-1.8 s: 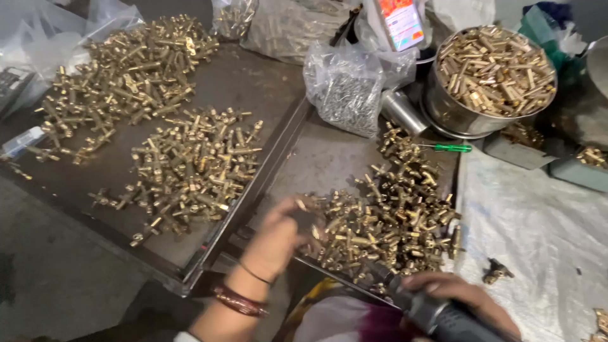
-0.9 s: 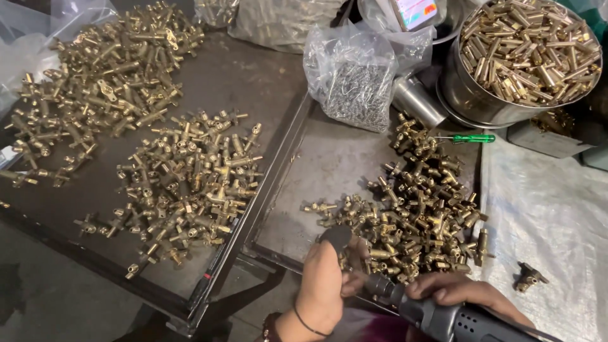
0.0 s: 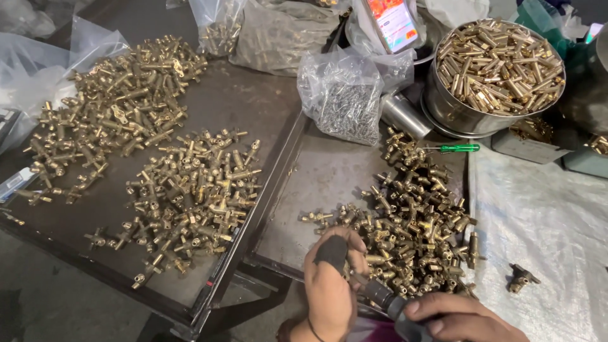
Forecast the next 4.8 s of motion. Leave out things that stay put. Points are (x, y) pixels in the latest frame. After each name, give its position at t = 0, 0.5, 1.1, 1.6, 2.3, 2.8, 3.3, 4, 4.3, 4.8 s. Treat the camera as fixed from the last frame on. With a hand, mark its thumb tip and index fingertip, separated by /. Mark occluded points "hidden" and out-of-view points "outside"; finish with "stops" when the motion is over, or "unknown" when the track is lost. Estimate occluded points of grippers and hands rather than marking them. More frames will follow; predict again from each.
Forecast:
grey power screwdriver: (410, 321) (425, 326) (439, 326) (452, 327) (468, 298) (442, 318) (437, 322) (451, 320) (441, 337) (404, 330)
brass valve body: (317, 218) (317, 218) (348, 270) (352, 274) (365, 283) hidden hidden hidden hidden hidden
brass valve body: hidden hidden hidden hidden hidden hidden (315, 216) (344, 274) (344, 276) (349, 281)
left hand: (335, 237)/(358, 246) (300, 233)/(306, 201) (343, 246)/(346, 255) (340, 237)/(371, 265) (349, 263)/(369, 264) (262, 218)/(261, 189) (309, 231)/(322, 206) (339, 239)/(356, 264) (344, 243)/(363, 268) (349, 260)/(367, 271)
right hand: (452, 336)/(438, 329) (448, 335)/(428, 324) (467, 326)/(441, 309) (514, 326)/(450, 307) (480, 318)/(456, 268) (427, 339)/(431, 290) (438, 341)/(418, 301) outside/(447, 293) outside/(450, 335) outside

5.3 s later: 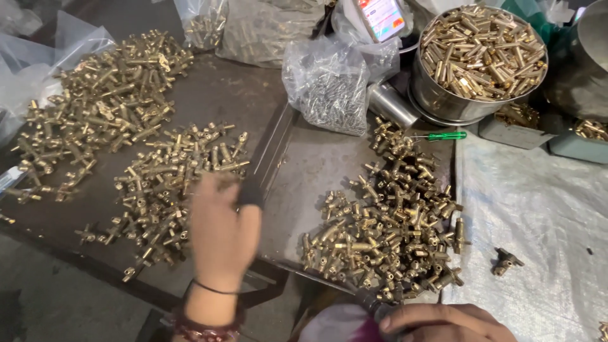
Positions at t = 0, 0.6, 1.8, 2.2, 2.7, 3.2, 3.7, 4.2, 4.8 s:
grey power screwdriver: (388, 316) (384, 307) (454, 308) (451, 308) (437, 322) (439, 306) (449, 313) (454, 309) (427, 322)
brass valve body: hidden (303, 193) (349, 268) (353, 265) hidden hidden hidden hidden hidden
brass valve body: hidden (311, 207) (313, 211) (313, 211) (312, 212) (342, 275) (339, 267) (346, 271) hidden
left hand: (252, 194)/(251, 187) (293, 210)/(310, 185) (334, 234)/(358, 245) (337, 253)/(359, 246) (302, 224)/(312, 197) (345, 246)/(360, 261) (338, 232)/(362, 250) (339, 261)/(364, 253) (344, 225)/(351, 193)
right hand: outside/(419, 341) (446, 317)/(417, 312) (476, 327)/(449, 285) (465, 322)/(442, 285) (483, 317)/(433, 298) (422, 336)/(432, 284) (455, 330)/(446, 282) (452, 338)/(448, 283) (471, 316)/(415, 300)

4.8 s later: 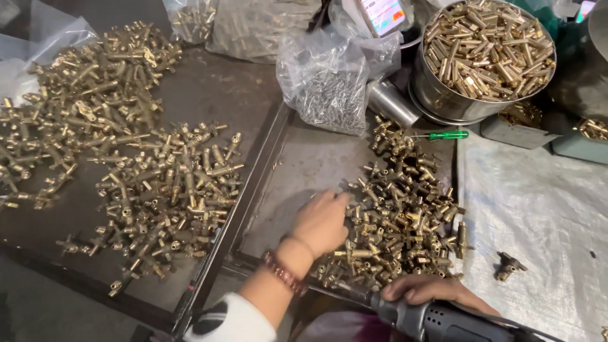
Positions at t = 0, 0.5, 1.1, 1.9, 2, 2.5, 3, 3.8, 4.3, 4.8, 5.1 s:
grey power screwdriver: (423, 320) (437, 300) (446, 313) (457, 302) (458, 302) (405, 324) (407, 321) (437, 327) (411, 324) (394, 320) (394, 322)
brass valve body: (342, 198) (343, 263) (338, 263) (347, 271) (347, 271) hidden hidden hidden hidden hidden hidden
left hand: (337, 223)/(344, 191) (345, 243)/(352, 236) (330, 227)/(353, 254) (336, 254)/(355, 249) (337, 254)/(355, 250) (296, 231)/(296, 192) (318, 209)/(321, 204) (337, 234)/(352, 250) (332, 238)/(357, 250) (333, 242)/(359, 248) (337, 238)/(361, 253)
right hand: (466, 313)/(410, 297) (445, 323)/(429, 277) (511, 305)/(443, 290) (448, 327)/(449, 277) (449, 323)/(448, 278) (447, 321)/(401, 309) (443, 321)/(402, 308) (485, 329)/(436, 308) (442, 341)/(427, 330) outside outside

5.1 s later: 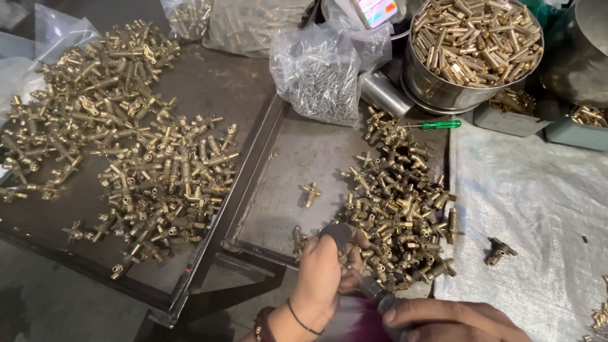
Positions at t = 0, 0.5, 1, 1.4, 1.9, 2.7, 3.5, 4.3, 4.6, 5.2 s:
grey power screwdriver: (391, 312) (396, 310) (446, 305) (497, 335) (497, 335) (497, 335) (497, 335) (497, 335) (497, 335) outside
brass valve body: (345, 257) (349, 258) (360, 259) hidden hidden hidden (464, 266) (486, 281) (484, 284) hidden
left hand: (337, 231)/(361, 245) (343, 233)/(365, 242) (350, 240)/(362, 236) (510, 255)/(508, 242) (510, 277)/(515, 258) (486, 257)/(496, 273) (466, 247)/(493, 250) (483, 258)/(510, 262) (482, 261)/(509, 271) (471, 341)/(469, 327)
right hand: outside/(427, 338) outside/(422, 336) (469, 320)/(441, 285) (542, 236)/(484, 239) (578, 211)/(506, 219) outside (584, 287)/(583, 272) (503, 295)/(512, 282) (498, 300)/(507, 289) outside

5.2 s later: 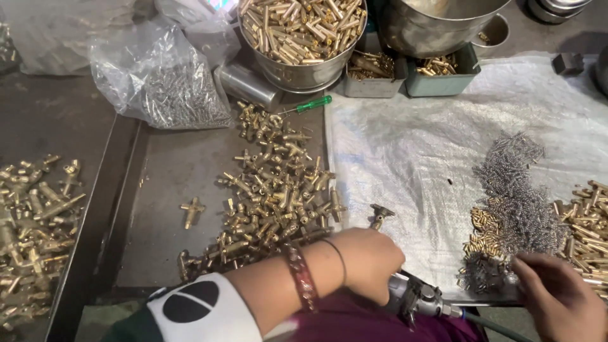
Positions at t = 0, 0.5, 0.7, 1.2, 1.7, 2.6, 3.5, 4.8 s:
grey power screwdriver: (401, 288) (510, 259) (406, 251) (344, 279) (319, 298) (323, 303) (349, 269) hidden
brass valve body: hidden hidden hidden (271, 258) (251, 258) (266, 268) hidden hidden
brass valve body: (192, 210) (192, 210) (192, 210) (192, 210) (192, 210) (192, 210) (215, 215) (267, 262)
left hand: (377, 296)/(376, 282) (461, 302)/(443, 270) (509, 288)/(482, 272) (258, 227)/(277, 245) (230, 226)/(263, 238) (264, 243)/(283, 256) (213, 214)/(223, 203) (263, 242)/(281, 254)
right hand: (521, 266)/(522, 262) (509, 291)/(511, 283) (509, 281)/(510, 265) (409, 261)/(367, 265) (376, 294)/(357, 289) (404, 252)/(385, 249) (387, 269)/(372, 270) unknown

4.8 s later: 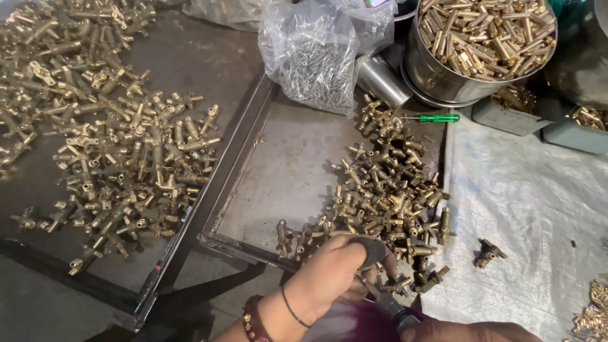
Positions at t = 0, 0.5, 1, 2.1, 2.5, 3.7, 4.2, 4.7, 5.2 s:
grey power screwdriver: hidden hidden hidden (441, 335) (465, 295) (421, 327) (445, 327) outside outside
brass valve body: (282, 237) (282, 237) (287, 221) (344, 269) (344, 265) hidden hidden hidden hidden
brass valve body: hidden hidden hidden hidden hidden (284, 217) (339, 274) stops
left hand: (370, 251)/(388, 270) (252, 223)/(261, 202) (268, 242)/(285, 211) (341, 231)/(362, 252) (332, 236)/(355, 238) (288, 217)/(290, 203) (343, 243)/(357, 267) (333, 234)/(355, 259) (330, 246)/(350, 248)

